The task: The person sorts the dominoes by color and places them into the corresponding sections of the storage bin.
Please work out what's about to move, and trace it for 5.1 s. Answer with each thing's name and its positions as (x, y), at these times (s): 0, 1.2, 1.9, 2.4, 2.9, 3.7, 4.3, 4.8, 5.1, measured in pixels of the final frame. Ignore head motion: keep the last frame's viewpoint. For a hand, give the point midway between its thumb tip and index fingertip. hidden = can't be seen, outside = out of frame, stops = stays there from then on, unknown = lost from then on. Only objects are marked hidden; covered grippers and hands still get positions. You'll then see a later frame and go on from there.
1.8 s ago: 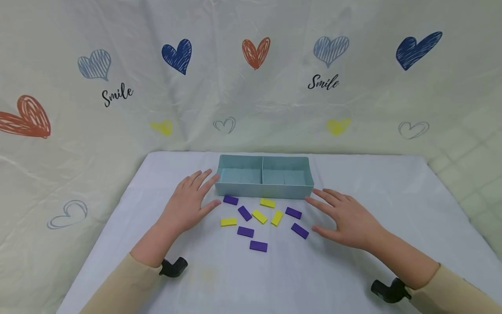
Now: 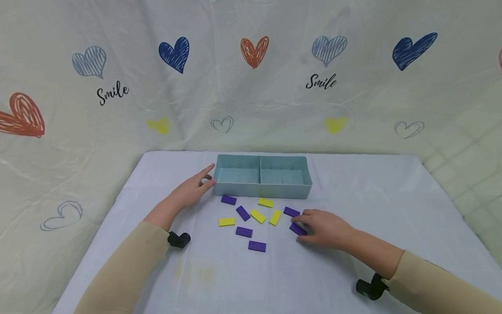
purple domino: (297, 229) (299, 224) (296, 194) (284, 181) (262, 172) (234, 171) (233, 179) (233, 179) (229, 177)
right hand: (302, 234) (306, 228) (304, 199) (292, 185) (269, 175) (241, 173) (240, 178) (241, 178) (238, 175)

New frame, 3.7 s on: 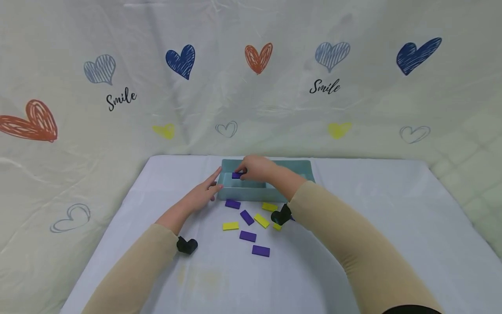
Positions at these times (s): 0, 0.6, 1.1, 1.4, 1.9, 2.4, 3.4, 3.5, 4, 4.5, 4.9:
purple domino: (238, 175) (237, 183) (237, 183) (233, 181) (228, 180) stops
right hand: (245, 177) (244, 182) (245, 182) (242, 179) (237, 179) (237, 179) (259, 173) (264, 174) (295, 191) (310, 211) (308, 218)

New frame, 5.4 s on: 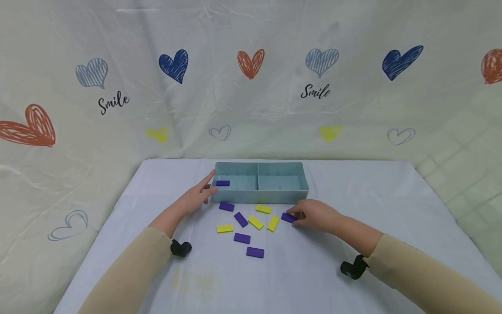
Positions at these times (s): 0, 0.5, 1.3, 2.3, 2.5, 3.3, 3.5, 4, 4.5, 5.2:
purple domino: (289, 218) (289, 219) (294, 199) (258, 178) (248, 177) (234, 181) stops
right hand: (297, 223) (298, 223) (306, 203) (267, 181) (257, 180) (243, 182) stops

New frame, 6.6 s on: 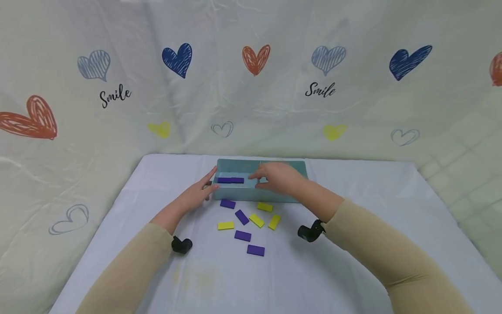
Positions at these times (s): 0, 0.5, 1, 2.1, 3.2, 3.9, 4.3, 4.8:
purple domino: (256, 250) (256, 250) (256, 250) (256, 250) (265, 203) (252, 178) (240, 175) (228, 178)
right hand: (260, 186) (266, 210) (265, 232) (262, 256) (272, 208) (259, 181) (246, 178) (235, 179)

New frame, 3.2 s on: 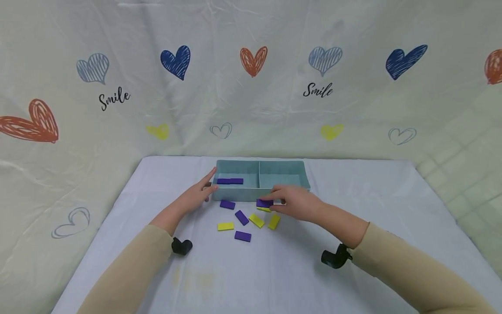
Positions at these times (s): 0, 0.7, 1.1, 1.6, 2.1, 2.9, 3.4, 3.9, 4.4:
purple domino: (264, 203) (251, 178) (239, 175) (227, 179) (222, 179) stops
right hand: (272, 208) (258, 181) (245, 179) (234, 180) (230, 179) (229, 180) (229, 178) (235, 177) (250, 189)

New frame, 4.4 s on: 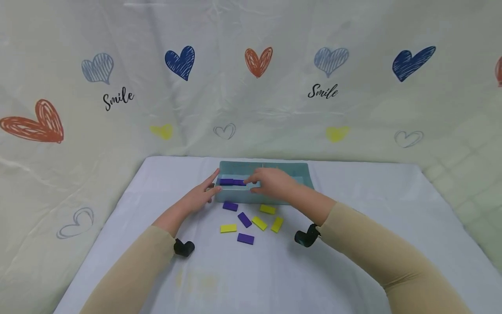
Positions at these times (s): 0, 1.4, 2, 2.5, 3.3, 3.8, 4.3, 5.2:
purple domino: (246, 239) (246, 239) (245, 238) (245, 239) (250, 215) (254, 185) (246, 178) (239, 180)
right hand: (254, 191) (254, 238) (253, 243) (253, 243) (259, 219) (262, 188) (253, 181) (247, 181)

